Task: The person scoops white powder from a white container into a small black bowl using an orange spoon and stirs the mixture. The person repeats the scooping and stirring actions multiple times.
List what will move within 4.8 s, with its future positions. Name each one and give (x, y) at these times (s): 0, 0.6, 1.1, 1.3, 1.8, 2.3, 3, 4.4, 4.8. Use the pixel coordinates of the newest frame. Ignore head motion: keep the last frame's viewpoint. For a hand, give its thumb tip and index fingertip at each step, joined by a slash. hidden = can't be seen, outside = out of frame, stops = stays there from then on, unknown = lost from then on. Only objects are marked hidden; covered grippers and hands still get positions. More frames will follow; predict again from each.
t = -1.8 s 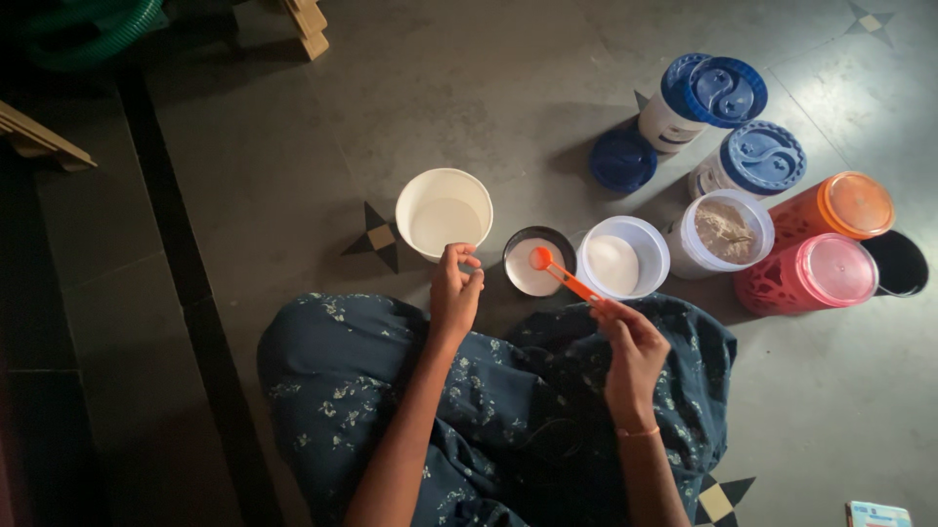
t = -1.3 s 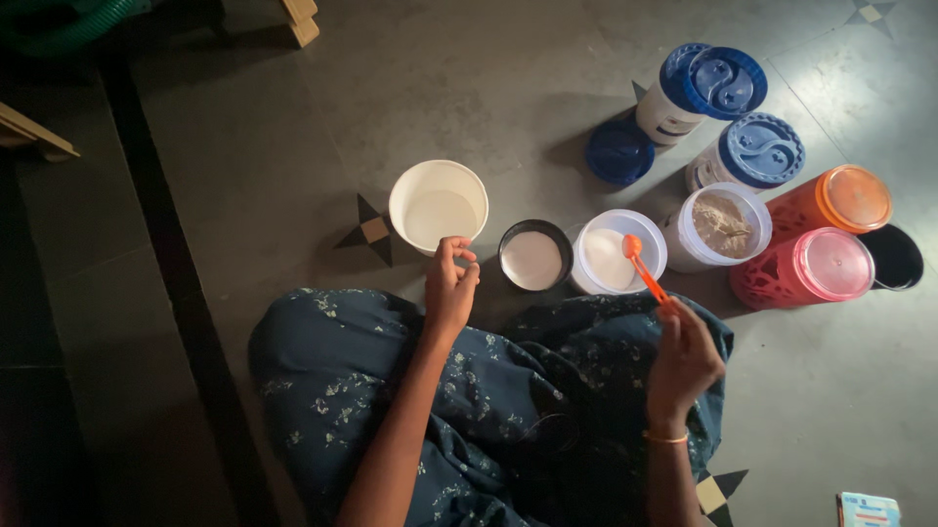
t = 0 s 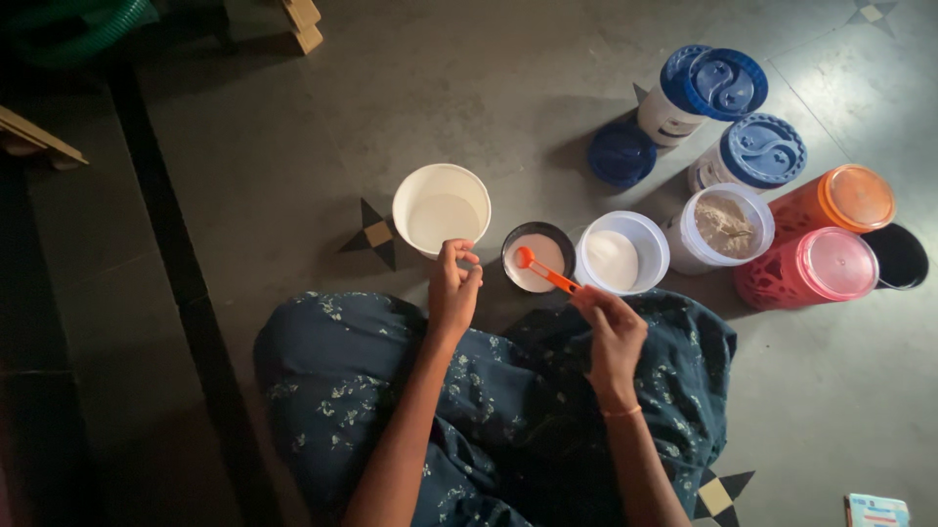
orange plastic measuring spoon: (547, 272) (653, 268) (637, 261) (564, 274) (542, 279) (620, 264) (630, 263) stops
right hand: (591, 301)/(585, 287) (691, 314)/(694, 298) (674, 311)/(677, 297) (601, 308)/(601, 296) (587, 308)/(582, 294) (666, 313)/(667, 298) (669, 310)/(669, 298) (680, 316)/(682, 301) (667, 313)/(668, 301)

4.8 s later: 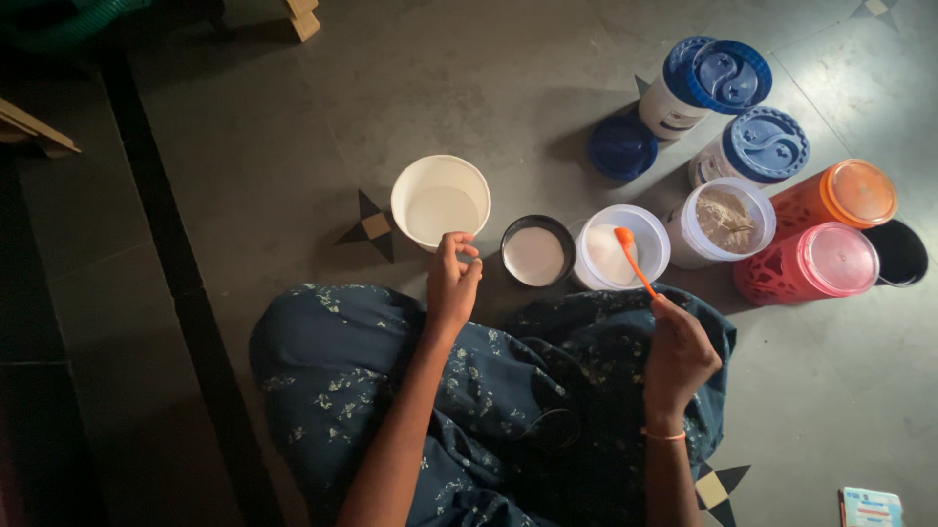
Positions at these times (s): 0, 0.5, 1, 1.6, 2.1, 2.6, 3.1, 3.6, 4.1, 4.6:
orange plastic measuring spoon: (635, 262) (545, 266) (544, 271) (637, 263) (633, 264) (552, 266) (544, 271) (629, 262) (635, 266) (554, 269)
right hand: (664, 309)/(665, 298) (570, 293)/(571, 282) (586, 303)/(581, 292) (680, 312)/(680, 301) (656, 315)/(657, 301) (583, 299)/(582, 289) (583, 302)/(578, 292) (668, 312)/(671, 300) (658, 315)/(660, 305) (580, 301)/(581, 292)

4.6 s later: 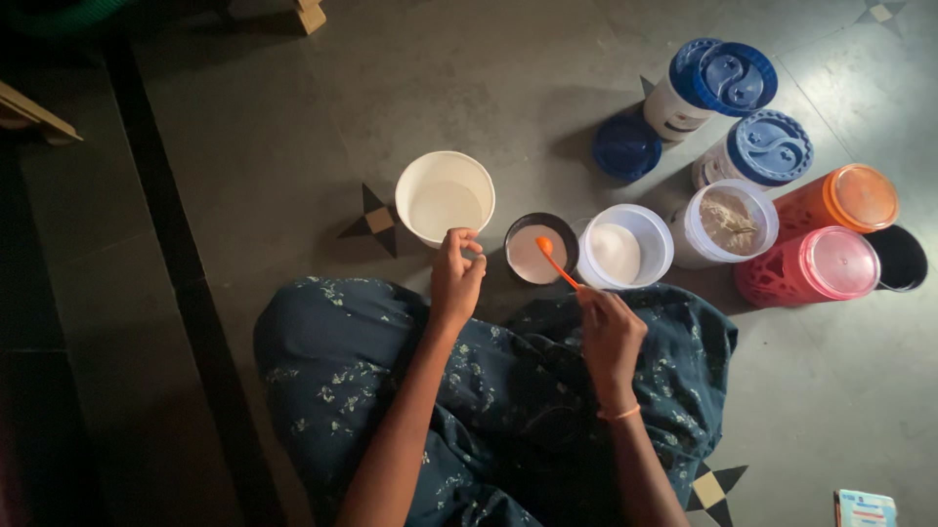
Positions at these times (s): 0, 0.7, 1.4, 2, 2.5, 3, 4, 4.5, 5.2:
orange plastic measuring spoon: (558, 265) (558, 266) (636, 265) (556, 264) (541, 270) (594, 266) (588, 257) (540, 260) (615, 264)
right hand: (584, 297)/(585, 288) (603, 304)/(597, 293) (663, 313)/(666, 300) (591, 294)/(592, 285) (580, 295)/(576, 287) (640, 309)/(638, 296) (620, 303)/(623, 297) (556, 287)/(557, 278) (662, 313)/(659, 300)

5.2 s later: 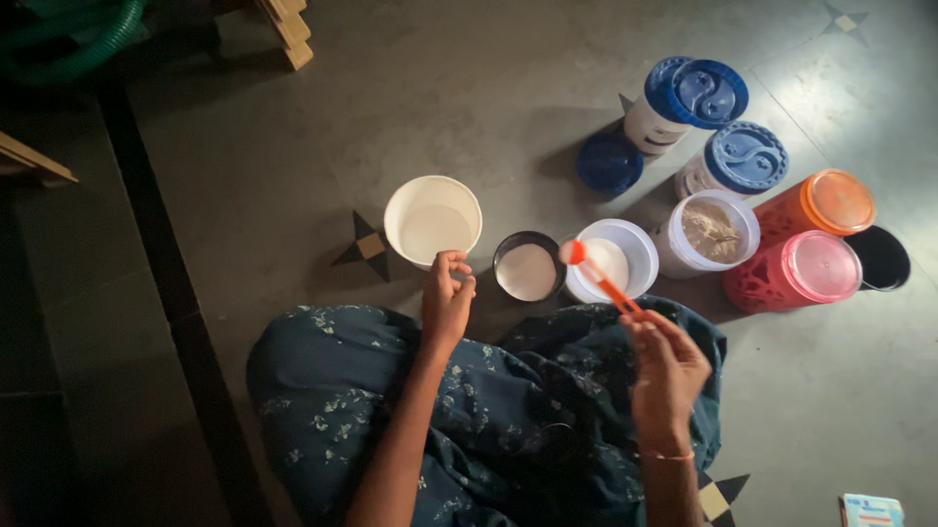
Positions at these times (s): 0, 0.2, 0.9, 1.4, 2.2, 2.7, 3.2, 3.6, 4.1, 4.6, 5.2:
orange plastic measuring spoon: (599, 278) (633, 276) (634, 275) (543, 278) (594, 277) (614, 283) (537, 288) (528, 288) (580, 284) (621, 281) (588, 272)
right hand: (648, 323)/(644, 311) (672, 329)/(672, 319) (650, 327)/(654, 320) (565, 309)/(563, 299) (644, 321)/(640, 310) (637, 331)/(638, 323) (574, 315)/(575, 306) (562, 311)/(558, 301) (627, 322)/(624, 311) (643, 324)/(645, 317) (616, 319)/(618, 312)

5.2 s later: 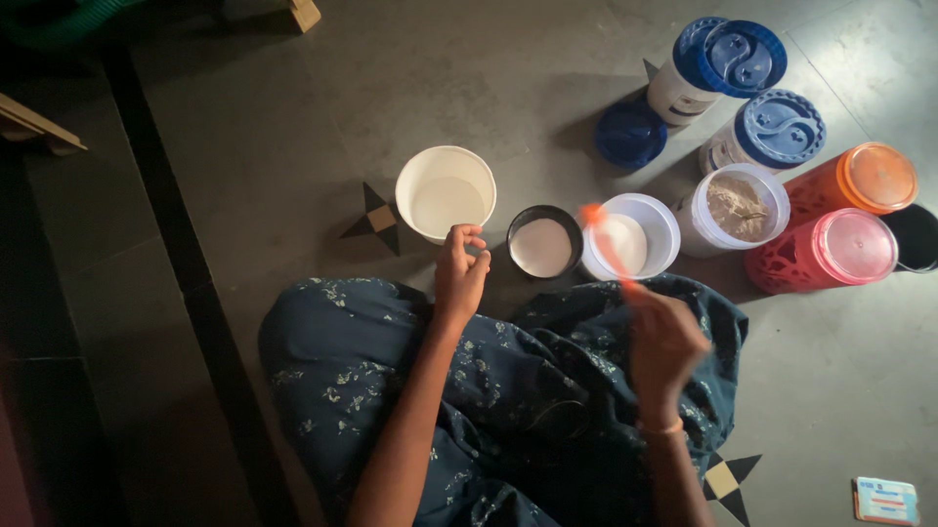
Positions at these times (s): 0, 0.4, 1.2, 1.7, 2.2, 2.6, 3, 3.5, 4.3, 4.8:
orange plastic measuring spoon: (608, 246) (543, 255) (611, 259) (639, 253) (561, 267) (546, 266) (558, 265) (637, 253) (628, 250) (544, 262)
right hand: (636, 296)/(639, 289) (570, 283)/(568, 271) (660, 305)/(654, 292) (657, 303)/(655, 293) (604, 296)/(602, 289) (573, 290)/(569, 281) (598, 294)/(595, 284) (681, 300)/(678, 291) (648, 297)/(651, 291) (570, 288)/(568, 278)

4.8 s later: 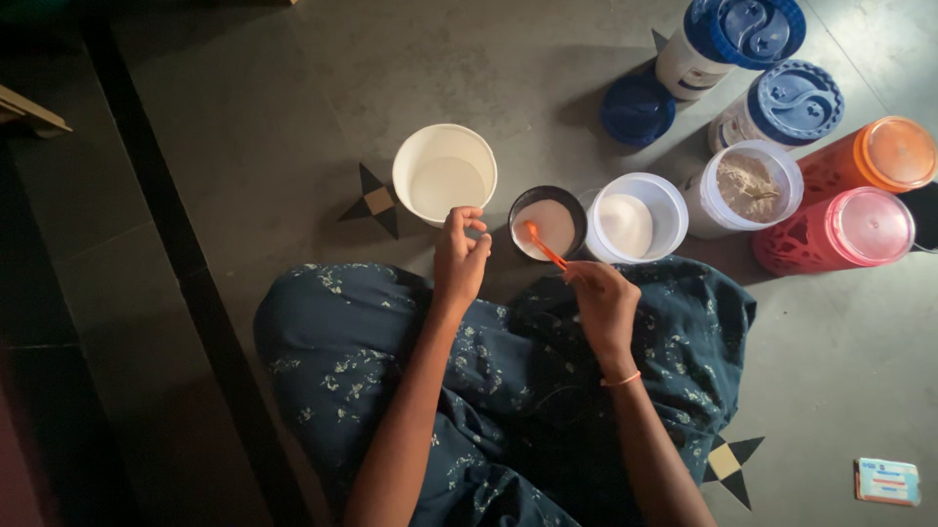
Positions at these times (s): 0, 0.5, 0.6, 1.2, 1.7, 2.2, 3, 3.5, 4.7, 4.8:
orange plastic measuring spoon: (547, 247) (563, 243) (573, 241) (647, 241) (635, 236) (563, 252) (616, 238) (653, 236) (654, 244) (657, 247)
left hand: (488, 238)/(478, 212) (487, 239)/(477, 215) (487, 240)/(477, 216) (486, 239)/(476, 214) (486, 240)/(476, 215) (487, 239)/(477, 215) (489, 239)/(479, 214) (526, 260)/(519, 233) (530, 272)/(532, 260) (531, 272)/(532, 259)
right hand: (574, 274)/(572, 263) (610, 278)/(605, 270) (621, 280)/(616, 270) (670, 289)/(672, 283) (659, 287)/(662, 281) (594, 274)/(589, 267) (663, 282)/(660, 271) (673, 286)/(675, 281) (677, 290)/(681, 285) (679, 291)/(682, 286)

